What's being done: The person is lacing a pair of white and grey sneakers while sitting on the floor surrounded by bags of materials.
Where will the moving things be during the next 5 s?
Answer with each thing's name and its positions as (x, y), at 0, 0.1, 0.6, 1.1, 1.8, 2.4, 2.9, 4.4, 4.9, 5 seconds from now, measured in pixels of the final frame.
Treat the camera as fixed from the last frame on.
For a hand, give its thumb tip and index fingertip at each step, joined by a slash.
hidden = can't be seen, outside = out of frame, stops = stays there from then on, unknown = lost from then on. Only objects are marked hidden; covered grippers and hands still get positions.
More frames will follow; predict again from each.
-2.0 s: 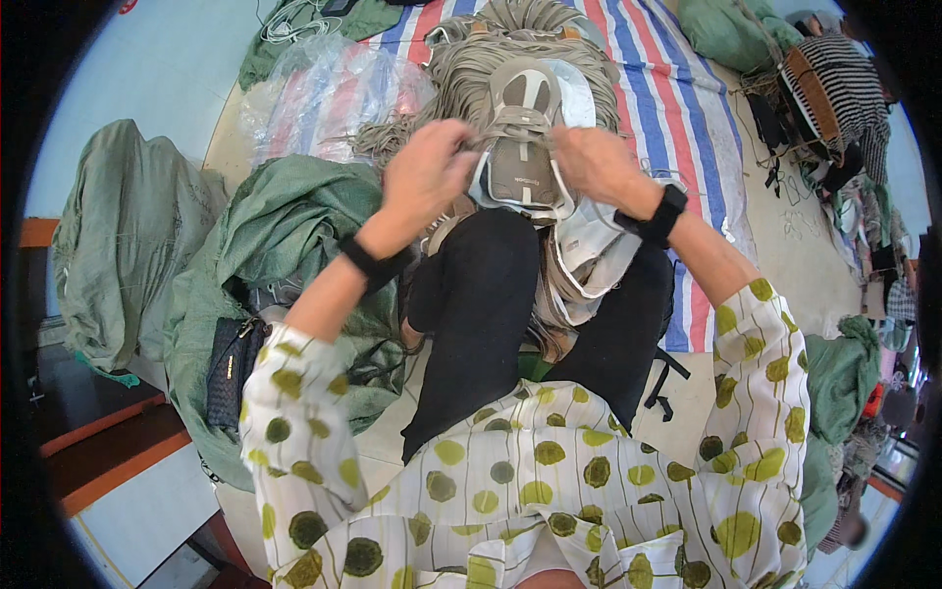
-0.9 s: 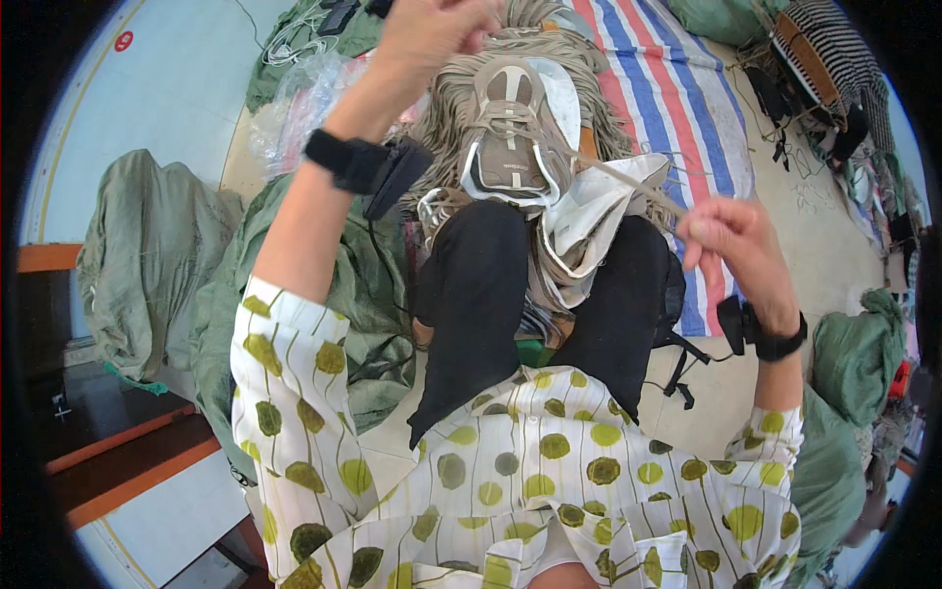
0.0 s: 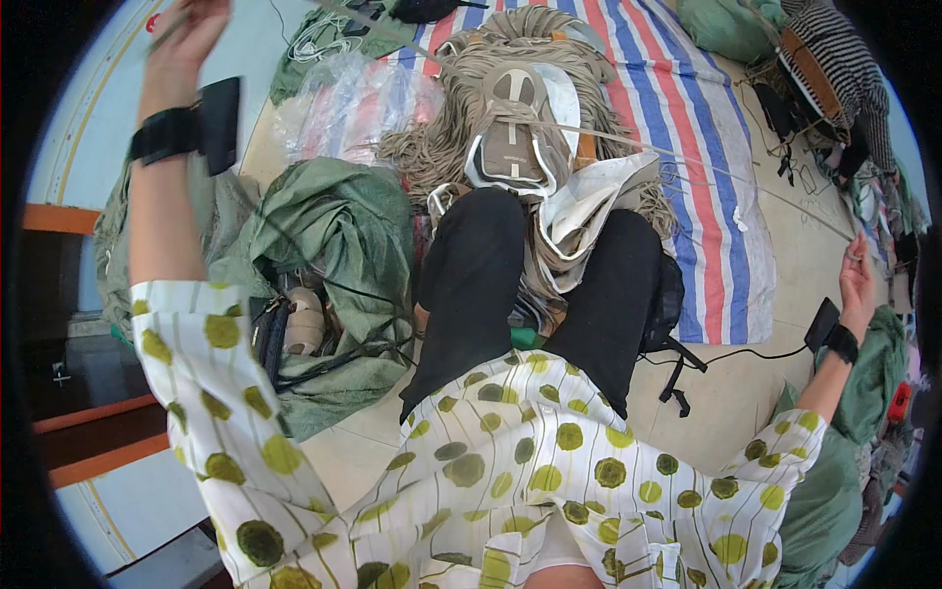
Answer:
grey and white sneaker upper: (515, 133) (515, 133) (515, 133) (521, 134) (515, 137) (520, 132) (518, 129) (516, 128) (454, 89) (454, 89)
grey shoelace: (518, 116) (528, 119) (518, 120) (519, 129) (504, 127) (518, 122) (523, 124) (432, 124) (484, 120) (491, 120)
left hand: outside (159, 27)/(173, 8) (205, 108)/(216, 101) (480, 133)/(478, 135) (485, 129)/(480, 132) (490, 127)/(485, 132) (501, 139)/(493, 119) (396, 86)/(391, 82) (480, 156)/(480, 147) (552, 262)/(554, 256)
right hand: (862, 255)/(861, 236) (876, 261)/(875, 246) (690, 112)/(683, 112) (558, 135)/(557, 134) (518, 135)/(525, 128) (534, 109)/(542, 125) (536, 156)/(556, 136) (543, 146)/(541, 143) (540, 308)/(523, 299) (550, 236)/(539, 216)

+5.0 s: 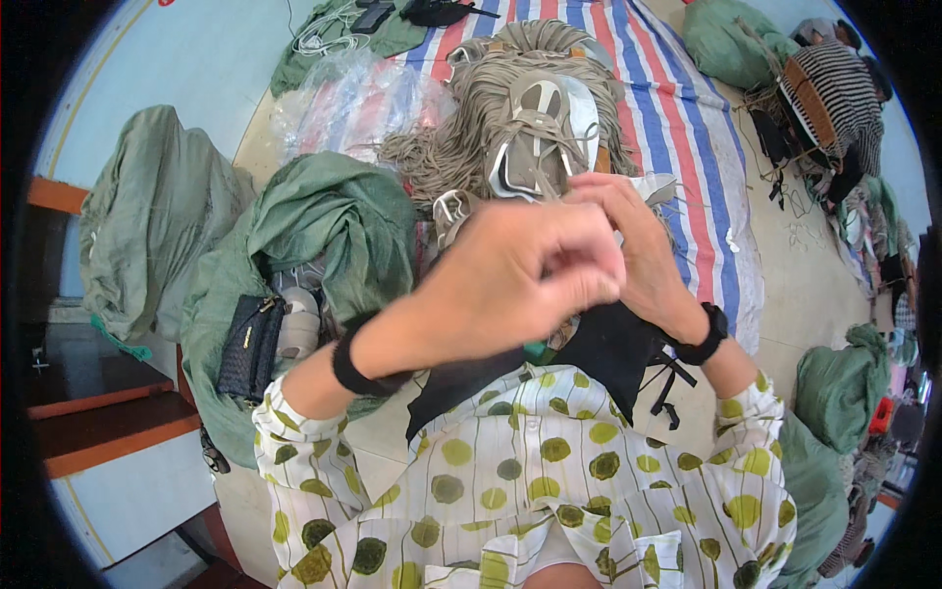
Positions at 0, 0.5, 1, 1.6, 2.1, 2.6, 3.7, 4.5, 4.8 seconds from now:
grey shoelace: (539, 133) (559, 137) (544, 140) (542, 138) (525, 139) (540, 138) (571, 171) (545, 135) (531, 138)
left hand: (602, 285)/(605, 280) (524, 124)/(531, 118) (517, 128)/(517, 117) (545, 180)/(550, 177) (292, 178)/(295, 171) (506, 150)/(503, 135) (537, 126)/(537, 127) (143, 152)/(150, 143) (192, 156)/(197, 147)
right hand: (582, 255)/(573, 234) (644, 272)/(624, 272) (733, 357)/(727, 351) (581, 159)/(581, 157) (571, 152)/(581, 146) (638, 179)/(642, 179) (654, 355)/(643, 355) (802, 171)/(794, 159) (616, 115)/(608, 120)

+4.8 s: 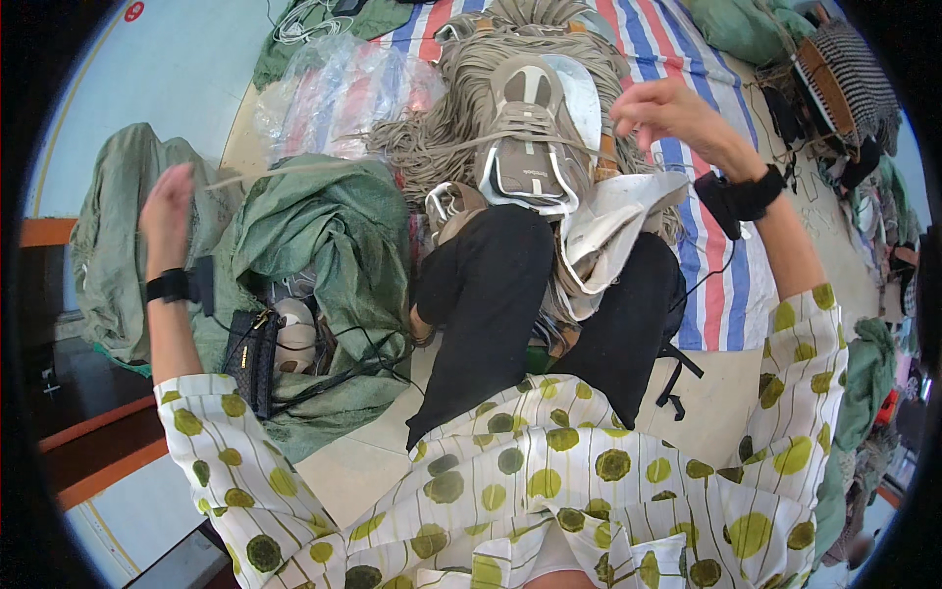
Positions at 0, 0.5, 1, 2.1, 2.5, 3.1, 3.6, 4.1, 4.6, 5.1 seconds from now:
grey and white sneaker upper: (528, 135) (531, 141) (531, 139) (535, 140) (538, 137) (534, 138) (549, 134) (556, 133) (551, 136) (543, 135)
grey shoelace: (527, 130) (518, 128) (521, 126) (529, 126) (532, 125) (529, 125) (548, 114) (558, 117) (548, 116) (534, 126)
left hand: (167, 176)/(172, 164) (476, 148)/(476, 146) (484, 138)/(479, 134) (493, 136)/(489, 133) (494, 133)/(493, 130) (503, 152)/(496, 139) (530, 140)/(527, 133) (526, 145)/(521, 137) (527, 153)/(527, 142) (537, 228)/(541, 223)
right hand: (624, 103)/(614, 107) (545, 114)/(540, 119) (548, 121)/(556, 118) (570, 148)/(576, 154) (579, 141)/(585, 146) (540, 170)/(570, 139) (584, 152)/(582, 137) (591, 158)/(588, 137) (578, 161)/(578, 156) (585, 155)/(578, 146)

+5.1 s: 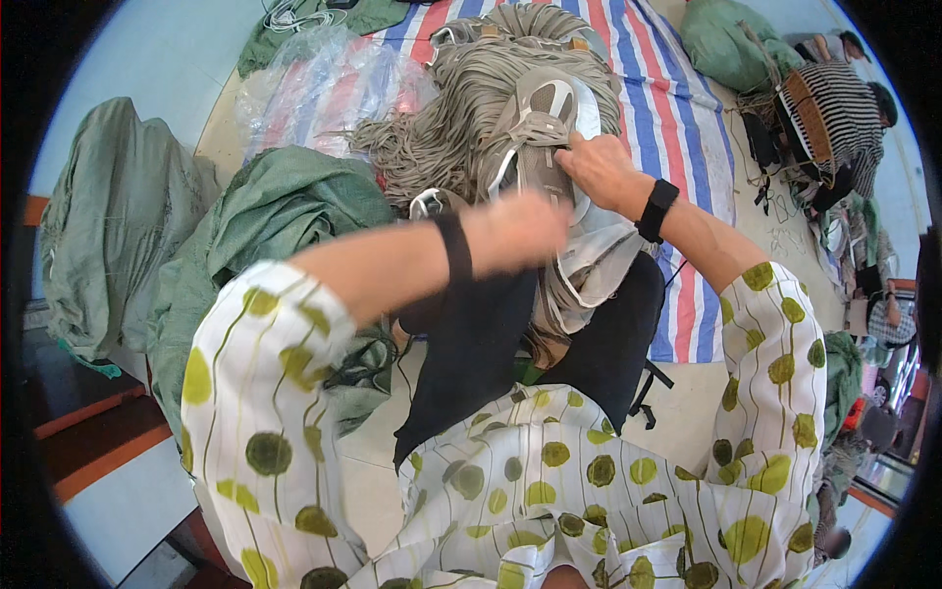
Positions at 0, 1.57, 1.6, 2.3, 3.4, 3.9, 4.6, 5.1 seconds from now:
grey and white sneaker upper: (536, 147) (520, 152) (520, 152) (522, 144) (524, 149) (516, 150) (524, 156) (527, 141)
grey shoelace: (533, 138) (536, 138) (538, 138) (507, 140) (516, 135) (504, 133) (522, 136) (513, 122)
left hand: (528, 240)/(533, 235) (481, 214)/(500, 201) (482, 215)/(500, 202) (503, 217)/(518, 204) (519, 208)/(527, 196) (504, 211)/(515, 192) (483, 135)/(496, 138) (442, 103)/(455, 95)
right hand: (578, 171)/(572, 161) (558, 111)/(557, 121) (559, 108)/(557, 118) (538, 165)/(537, 167) (540, 168)/(545, 157) (524, 169)/(526, 159) (498, 49)/(493, 63) (511, 164)/(515, 158)

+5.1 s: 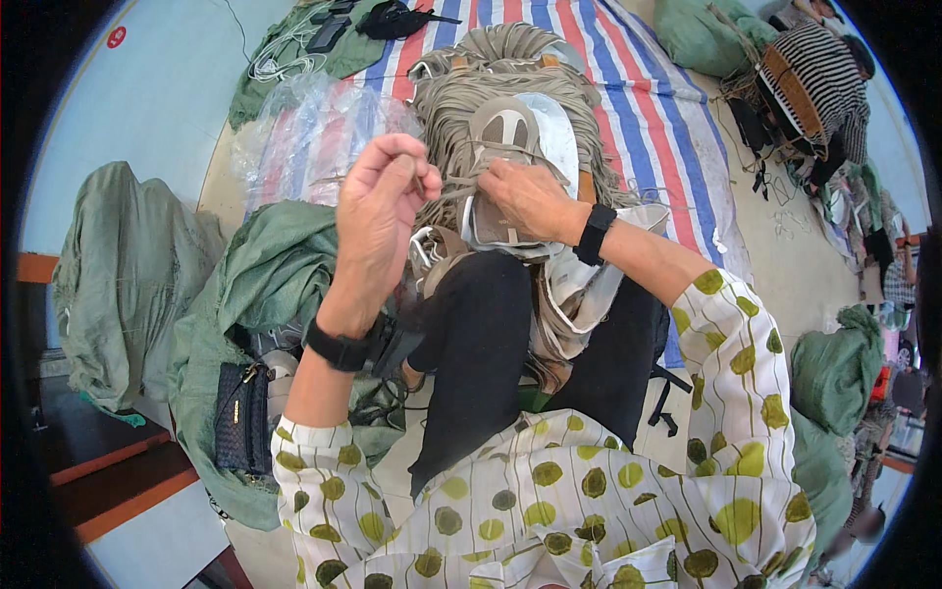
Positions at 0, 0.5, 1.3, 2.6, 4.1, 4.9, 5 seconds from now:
grey shoelace: (486, 159) (502, 165) (509, 158) (512, 171) (518, 163) (507, 173) (506, 170)
left hand: (409, 156)/(420, 146) (491, 183)/(488, 175) (491, 187)/(490, 183) (500, 185)/(495, 184) (514, 195)/(497, 184) (489, 204)/(491, 186) (501, 214)/(503, 195)
right hand: (495, 198)/(498, 191) (516, 161)/(520, 166) (521, 159)/(530, 160) (530, 196)/(528, 188) (545, 203)/(531, 187) (536, 200)/(534, 190) (537, 199)/(536, 189)

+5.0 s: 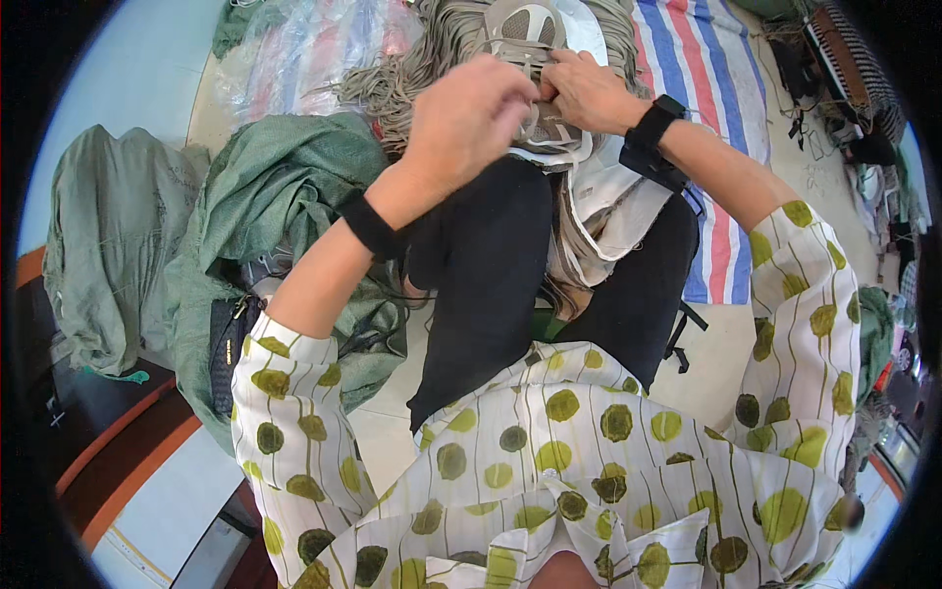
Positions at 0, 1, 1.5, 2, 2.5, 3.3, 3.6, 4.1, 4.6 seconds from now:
left hand: (516, 112)/(520, 90) (502, 136)/(512, 127) (506, 144)/(514, 127) (500, 130)/(512, 116) (508, 116)/(521, 101) (443, 186)/(436, 190) (444, 163)/(443, 165) (492, 41)/(476, 18) (616, 163)/(625, 150)
right hand: (559, 101)/(558, 89) (540, 96)/(542, 94) (573, 78)/(576, 71) (542, 90)/(534, 74) (611, 84)/(597, 70) (568, 91)/(573, 87) (595, 108)/(598, 98) (573, 123)/(578, 123) (638, 307)/(640, 300)

